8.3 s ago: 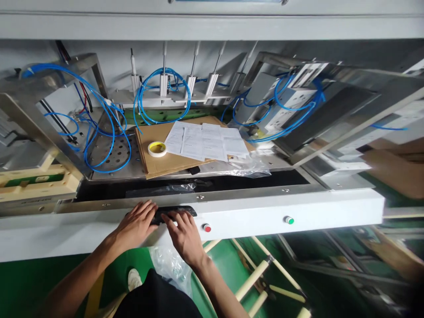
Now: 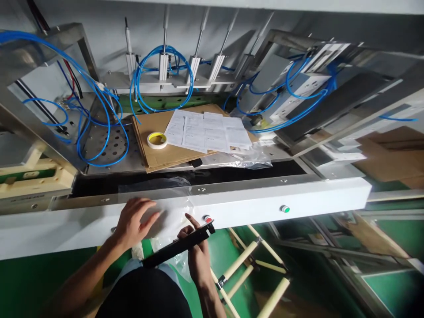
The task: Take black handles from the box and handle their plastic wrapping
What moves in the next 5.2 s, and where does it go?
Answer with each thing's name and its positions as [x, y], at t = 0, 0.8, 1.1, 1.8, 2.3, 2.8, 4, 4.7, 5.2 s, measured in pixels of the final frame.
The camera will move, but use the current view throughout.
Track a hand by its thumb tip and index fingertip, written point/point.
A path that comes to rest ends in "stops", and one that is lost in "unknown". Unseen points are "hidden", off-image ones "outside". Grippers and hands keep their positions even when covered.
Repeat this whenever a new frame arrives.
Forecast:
black plastic handle: [179, 246] [88, 197] [15, 187] [3, 166] [17, 167] [12, 176] [12, 176] hidden hidden
clear plastic wrapping sheet: [158, 210] [159, 184] [159, 184] [159, 184] [159, 184] [159, 184] [159, 184] [156, 205] [160, 208]
left hand: [158, 215]/[158, 208] [110, 240]/[96, 227] [73, 238]/[65, 228] [67, 240]/[66, 228] [63, 241]/[66, 231] [88, 247]/[97, 237] [121, 240]/[113, 229] [183, 179]/[180, 186] [185, 184]/[186, 171]
right hand: [181, 230]/[185, 214] [87, 212]/[95, 190] [42, 191]/[26, 173] [23, 166]/[18, 159] [20, 180]/[20, 165] [39, 263]/[33, 252] [262, 215]/[271, 207] [172, 220]/[179, 202] [171, 222]/[180, 199]

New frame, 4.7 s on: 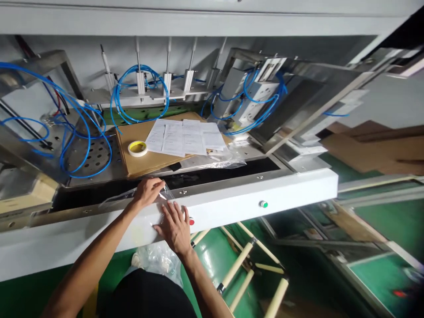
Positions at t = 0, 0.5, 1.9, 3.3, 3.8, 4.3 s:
clear plastic wrapping sheet: [140, 210] [145, 212] [143, 215] [124, 226] hidden hidden
left hand: [164, 181]/[162, 189] [166, 186]/[167, 174] [122, 214]/[121, 198] outside outside outside
right hand: [156, 223]/[161, 204] [155, 225]/[163, 202] [157, 216]/[167, 191] [131, 314]/[120, 317] unknown

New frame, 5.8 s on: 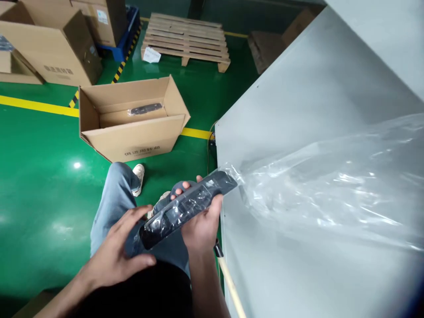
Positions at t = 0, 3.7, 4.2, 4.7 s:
black plastic handle: [189, 206] [135, 167] hidden hidden
clear plastic wrapping sheet: [191, 204] [133, 162] [141, 177] [148, 191]
left hand: [151, 243]/[153, 207] [135, 190]/[136, 180] unknown
right hand: [219, 191]/[195, 177] [152, 214]/[155, 209] [171, 207]/[169, 211] [173, 216]/[169, 209]

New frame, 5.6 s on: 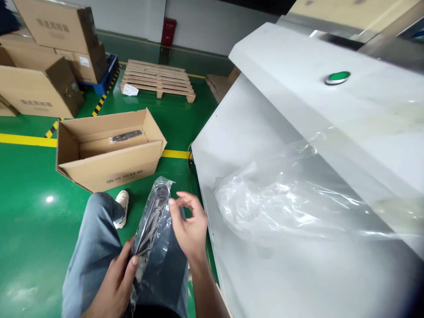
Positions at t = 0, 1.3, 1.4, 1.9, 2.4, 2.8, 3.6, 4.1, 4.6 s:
black plastic handle: [148, 231] [144, 249] [146, 241] [137, 253] [128, 254] [123, 242] [111, 231] [114, 221] [116, 207]
clear plastic wrapping sheet: [154, 234] [155, 246] [156, 247] [148, 259] [145, 259] [141, 235] [134, 239] [138, 224] [129, 206]
left hand: [132, 253]/[132, 239] [129, 249]/[141, 243] [135, 247]/[143, 232] [136, 228]/[145, 237] [132, 225]/[137, 240] [122, 207]/[134, 226] [107, 203]/[126, 208] [123, 217]/[118, 210] [119, 196]/[112, 200]
right hand: [173, 199]/[175, 195] [177, 195]/[174, 200] [173, 199]/[169, 204] [170, 203]/[169, 208] [171, 198]/[166, 206] [170, 203]/[163, 198] [160, 223]/[160, 230] [175, 218]/[175, 217] [129, 234]/[122, 232]

